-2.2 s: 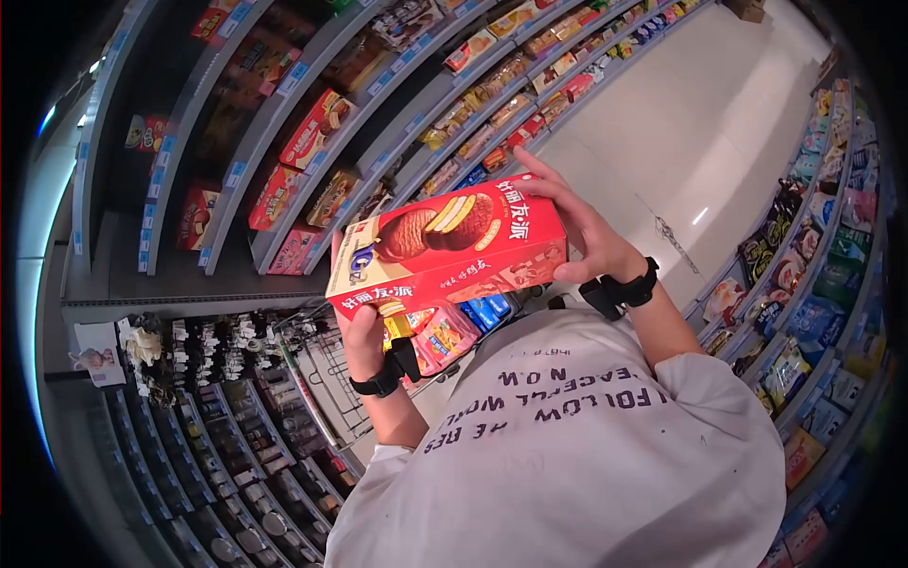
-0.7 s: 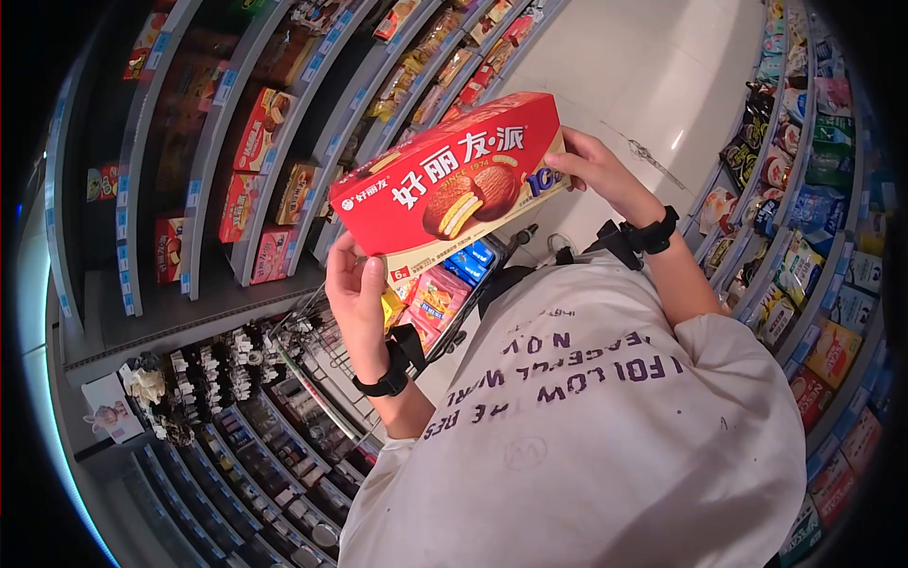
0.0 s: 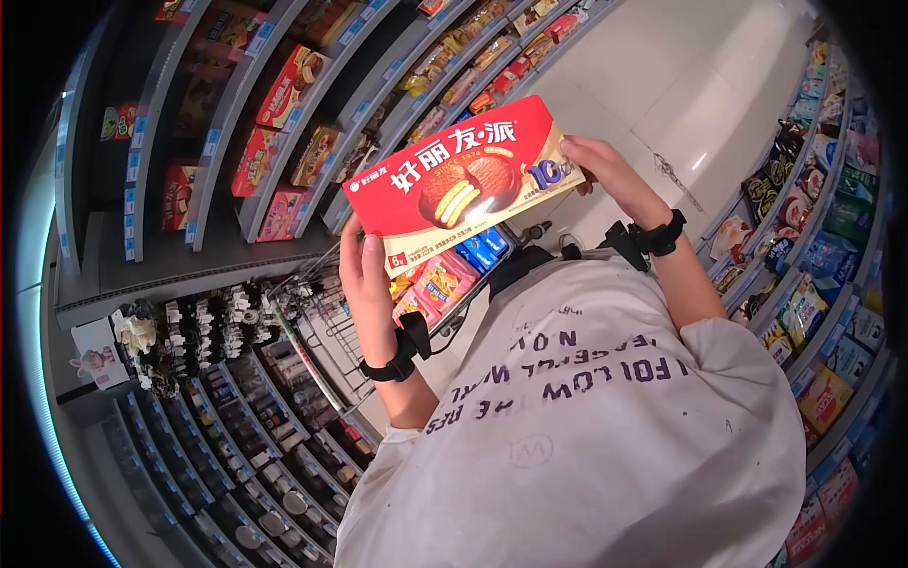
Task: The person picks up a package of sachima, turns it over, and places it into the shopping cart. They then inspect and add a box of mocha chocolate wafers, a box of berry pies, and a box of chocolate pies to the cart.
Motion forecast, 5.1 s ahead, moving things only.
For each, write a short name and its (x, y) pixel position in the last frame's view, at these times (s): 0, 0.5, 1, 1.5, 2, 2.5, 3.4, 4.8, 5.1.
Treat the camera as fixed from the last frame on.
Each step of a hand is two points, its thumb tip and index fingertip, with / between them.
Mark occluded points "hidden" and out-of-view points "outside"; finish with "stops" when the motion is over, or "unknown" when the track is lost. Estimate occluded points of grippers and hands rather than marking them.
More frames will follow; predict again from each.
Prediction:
red chocolate pie box: (461, 185) (457, 175) (473, 188) (503, 180) (538, 203) (524, 185) (487, 207) (382, 322) (355, 351)
left hand: (371, 235)/(373, 214) (369, 232)/(369, 213) (395, 236)/(397, 206) (404, 202)/(410, 166) (464, 195)/(487, 195) (389, 217)/(439, 218) (352, 231)/(399, 237) (309, 354)/(344, 374) (301, 373)/(334, 389)
right hand: (563, 144)/(546, 150) (566, 171)/(548, 127) (571, 227)/(551, 153) (612, 235)/(605, 155) (593, 238)/(607, 132) (626, 133)/(602, 125) (579, 132)/(552, 150) (428, 261)/(439, 285) (385, 301)/(403, 323)

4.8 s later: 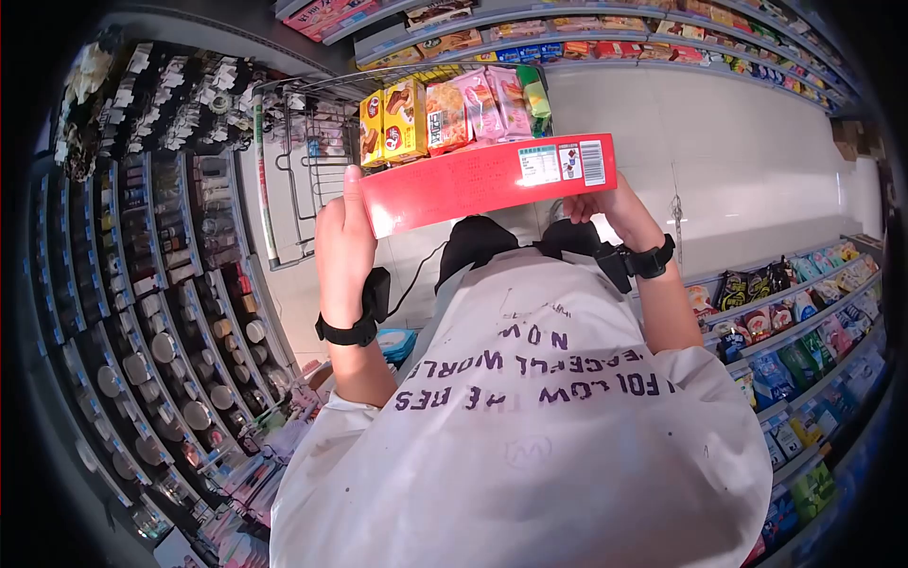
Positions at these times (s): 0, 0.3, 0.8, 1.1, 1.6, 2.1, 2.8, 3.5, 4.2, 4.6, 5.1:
red chocolate pie box: (487, 182) (408, 198) (350, 205) (333, 202) (314, 202) (303, 201) (279, 204) (282, 208) (310, 205) (302, 198) (310, 175)
left hand: (345, 169)/(368, 221) (290, 192)/(322, 235) (258, 198)/(301, 215) (246, 204)/(290, 213) (233, 211)/(270, 191) (213, 225)/(253, 203) (229, 225)/(265, 237) (226, 226)/(257, 237) (251, 241)/(270, 234) (261, 228)/(288, 241) (292, 211)/(329, 210)
right hand: (584, 155)/(566, 184) (512, 161)/(501, 198) (441, 154)/(431, 193) (414, 139)/(413, 165) (385, 139)/(390, 157) (387, 140)/(393, 130) (313, 181)/(340, 139) (329, 182)/(356, 142) (377, 133)/(390, 144) (339, 141)/(351, 125) (292, 138)/(314, 102)

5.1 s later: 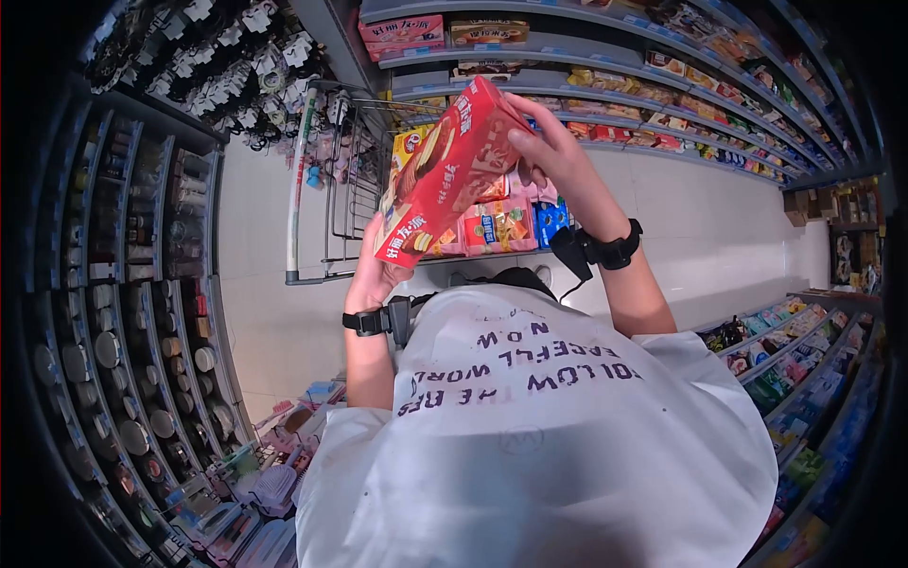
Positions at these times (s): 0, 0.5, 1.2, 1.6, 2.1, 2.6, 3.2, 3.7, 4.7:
red chocolate pie box: (447, 173) (492, 170) (595, 165) (615, 155) (637, 206) (605, 207) (551, 203) (520, 210) (484, 168)
left hand: (375, 211)/(415, 221) (438, 191)/(463, 184) (682, 193)/(661, 175) (691, 176)/(665, 149) (694, 237)/(684, 182) (659, 235)/(641, 184) (514, 228)/(508, 173) (442, 230)/(440, 177) (490, 201)/(479, 173)
right hand: (520, 126)/(507, 106) (634, 240)/(602, 117) (643, 177)/(626, 185) (660, 203)/(631, 185) (641, 175)/(616, 177) (618, 194)/(589, 194) (546, 226)/(534, 208) (538, 233)/(535, 215) (499, 163)/(506, 160)

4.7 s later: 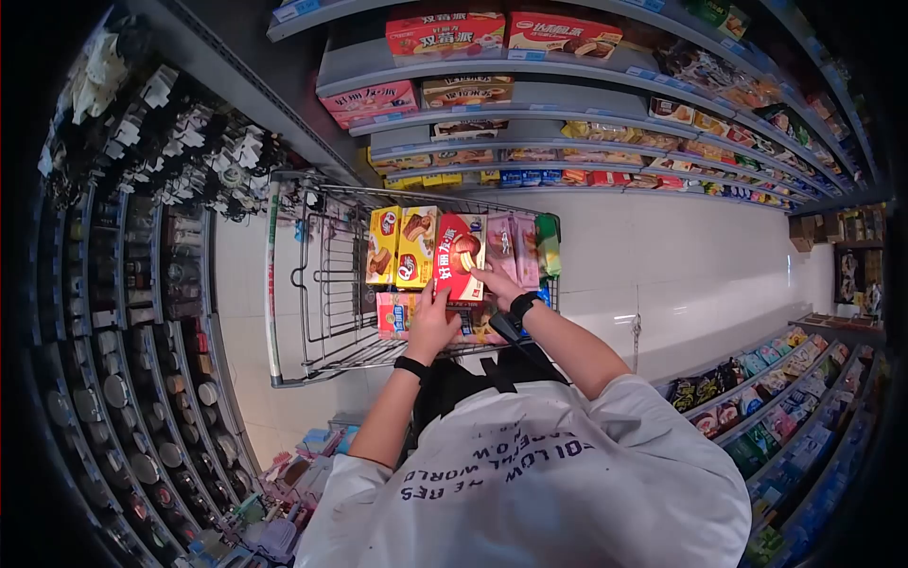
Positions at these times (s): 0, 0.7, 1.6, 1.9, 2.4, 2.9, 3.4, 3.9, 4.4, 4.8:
red chocolate pie box: (460, 258) (456, 246) (484, 241) stops
wire shopping cart: (414, 277) (414, 277) (420, 271) (430, 267) (444, 271) (441, 271) (449, 268) stops
left hand: (456, 318)/(446, 286) (468, 304)/(455, 287) (268, 332)/(279, 335) (286, 341)/(277, 339) (299, 342)/(293, 341) (300, 294)/(280, 268) (427, 50)/(421, 7) (409, 56)/(409, 11) (417, 114)/(410, 70) (397, 201)/(388, 170)
right hand: (469, 270)/(480, 256) (470, 263)/(477, 251) (507, 358)/(511, 338) (494, 362)/(501, 340) (520, 320)/(520, 321) (526, 198)/(520, 190) (460, 35)/(465, 5) (477, 35)/(477, 21) (483, 32)/(483, 19) (469, 46)/(478, 19)

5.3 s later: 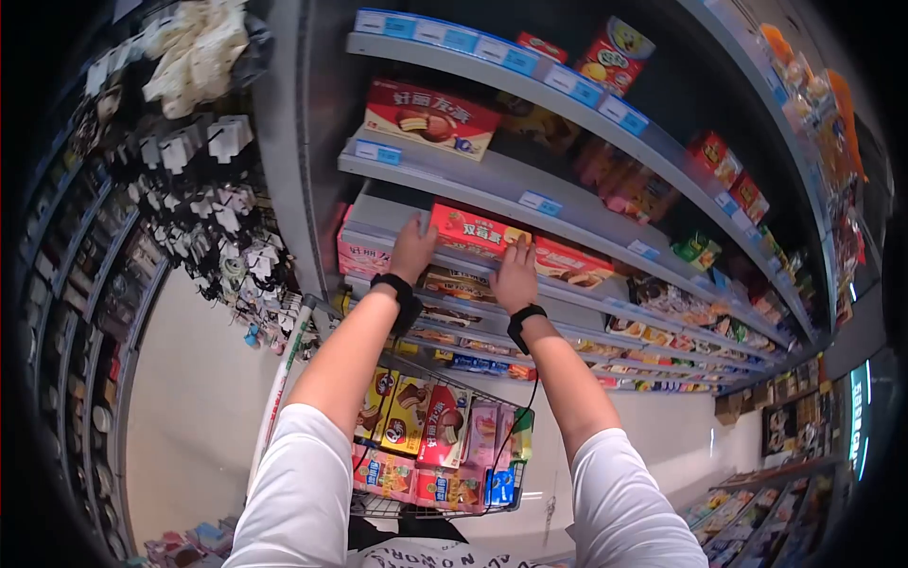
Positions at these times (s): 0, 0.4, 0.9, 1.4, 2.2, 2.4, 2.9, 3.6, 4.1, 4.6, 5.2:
red and white berry pie box: (478, 231) (471, 234) (471, 348) (446, 438) (555, 473) (590, 484) (602, 492) (572, 503) (577, 508) (582, 537) (577, 530)
left hand: (436, 229)/(418, 216) (434, 228)/(432, 216) (372, 327)/(393, 313) (338, 438)/(356, 396) (508, 538)/(514, 499) (555, 549)/(559, 515) (593, 567)/(599, 529) outside/(594, 553) outside/(604, 543) outside/(667, 565) outside/(633, 561)
right hand: (496, 275)/(514, 244) (509, 263)/(522, 240) (556, 401)/(567, 363) (491, 504)/(529, 465) (581, 533)/(611, 487) (633, 532)/(651, 489) (650, 538)/(664, 492) (626, 517)/(609, 499) (640, 519)/(635, 485) (615, 539)/(639, 506) (617, 538)/(637, 501)

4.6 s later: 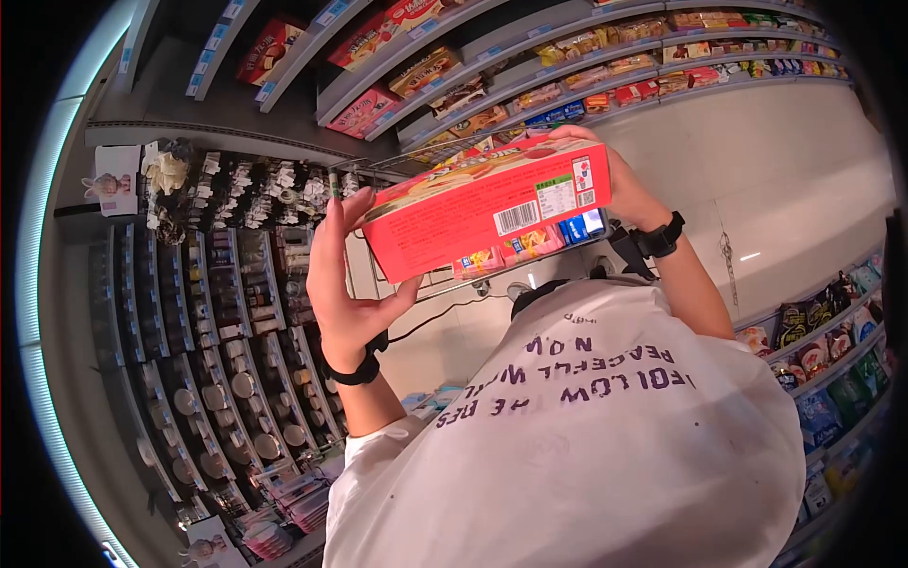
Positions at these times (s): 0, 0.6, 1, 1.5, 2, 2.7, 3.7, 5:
red and white berry pie box: (485, 207) (486, 200) (488, 192) (473, 215) (413, 275) (366, 277) (329, 277) (332, 312)
left hand: (416, 268)/(346, 191) (410, 260)/(370, 201) (410, 249)/(361, 192) (411, 271)/(367, 223) (352, 305)/(340, 292) (378, 332)/(377, 309) (329, 305)/(345, 294) (328, 325)/(341, 312)
right hand: (559, 204)/(553, 135) (562, 201)/(553, 130) (569, 195)/(558, 125) (544, 212)/(529, 150) (462, 240)/(457, 223) (349, 216)/(352, 218) (302, 241)/(309, 223) (324, 298)/(295, 274)

